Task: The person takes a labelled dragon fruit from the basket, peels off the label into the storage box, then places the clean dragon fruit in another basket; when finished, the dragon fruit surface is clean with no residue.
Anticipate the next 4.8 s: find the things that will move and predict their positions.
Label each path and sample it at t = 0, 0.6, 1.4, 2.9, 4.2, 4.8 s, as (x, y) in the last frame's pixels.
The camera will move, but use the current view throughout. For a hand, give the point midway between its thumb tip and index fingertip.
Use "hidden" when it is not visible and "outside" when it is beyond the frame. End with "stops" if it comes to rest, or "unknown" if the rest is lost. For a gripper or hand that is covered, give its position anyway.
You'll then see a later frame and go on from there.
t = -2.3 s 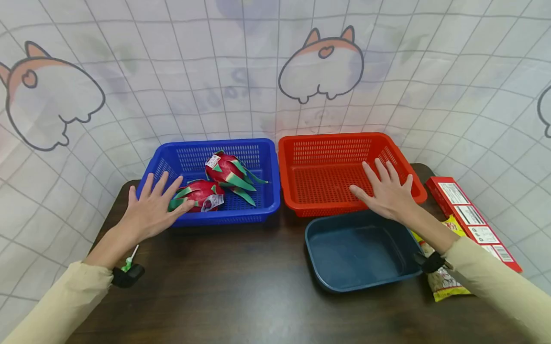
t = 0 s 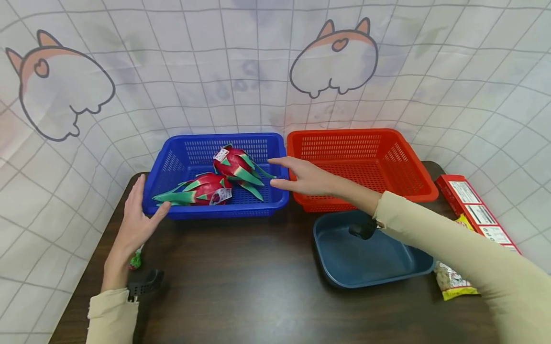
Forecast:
white sticker label with fruit picture: (221, 196) (221, 196) (221, 196) (221, 196) (217, 194) (212, 190)
right hand: (270, 172) (218, 169) (190, 166) (202, 179) (199, 174) (201, 167)

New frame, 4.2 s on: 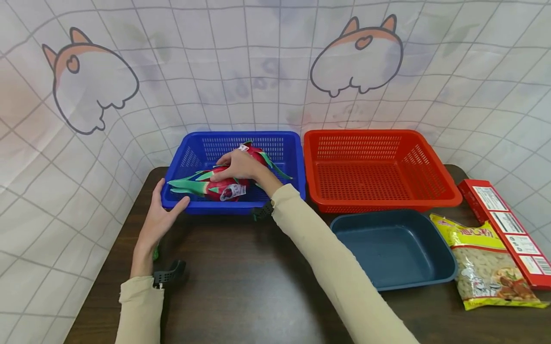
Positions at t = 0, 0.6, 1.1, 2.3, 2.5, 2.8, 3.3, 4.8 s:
red dragon fruit with green leaves: (218, 185) (218, 179) (217, 170) (240, 225) (250, 249) (265, 270) (270, 272) (274, 268)
white sticker label with fruit picture: (233, 191) (229, 187) (225, 178) (262, 236) (274, 257) (285, 279) (289, 280) (273, 268)
right hand: (216, 172) (218, 164) (217, 153) (238, 203) (248, 224) (258, 247) (263, 250) (281, 243)

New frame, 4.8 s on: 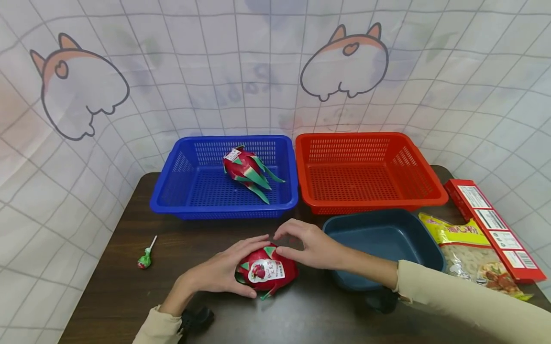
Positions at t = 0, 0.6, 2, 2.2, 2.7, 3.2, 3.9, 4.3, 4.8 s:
right hand: (274, 245) (264, 261) (265, 256) (265, 257) (261, 260) (265, 260) (269, 259) (273, 253) (277, 259)

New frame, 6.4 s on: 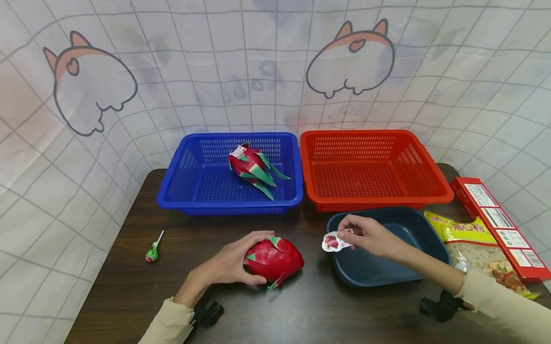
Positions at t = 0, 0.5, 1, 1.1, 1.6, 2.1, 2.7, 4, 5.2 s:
white sticker label with fruit picture: (337, 241) (349, 236) (345, 236) (344, 236) (342, 239) (340, 237) (340, 237) (346, 238) (346, 238)
right hand: (336, 235) (347, 229) (344, 230) (343, 230) (339, 234) (339, 237) (340, 236) (377, 221) (437, 184)

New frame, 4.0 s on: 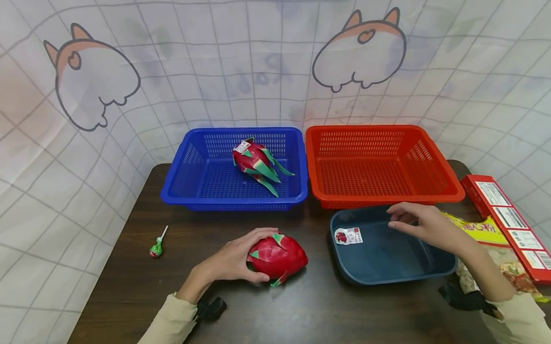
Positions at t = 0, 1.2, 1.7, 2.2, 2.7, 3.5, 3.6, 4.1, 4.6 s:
red dragon fruit with green leaves: (275, 258) (274, 259) (274, 259) (274, 259) (277, 259) (323, 232) (331, 221) (365, 156) (369, 136)
left hand: (273, 251) (274, 251) (274, 251) (273, 253) (276, 255) (321, 228) (328, 217) (363, 156) (369, 134)
right hand: (384, 220) (447, 183) (442, 182) stops

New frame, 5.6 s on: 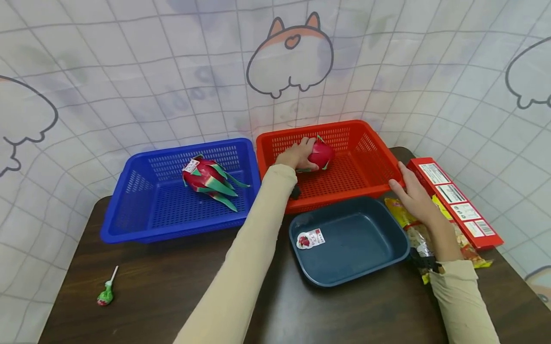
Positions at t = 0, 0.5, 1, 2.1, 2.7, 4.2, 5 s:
left hand: (315, 154) (313, 155) (309, 144) unknown
right hand: (387, 172) (386, 173) (387, 172) (397, 168) (359, 173) (218, 158) (191, 157)

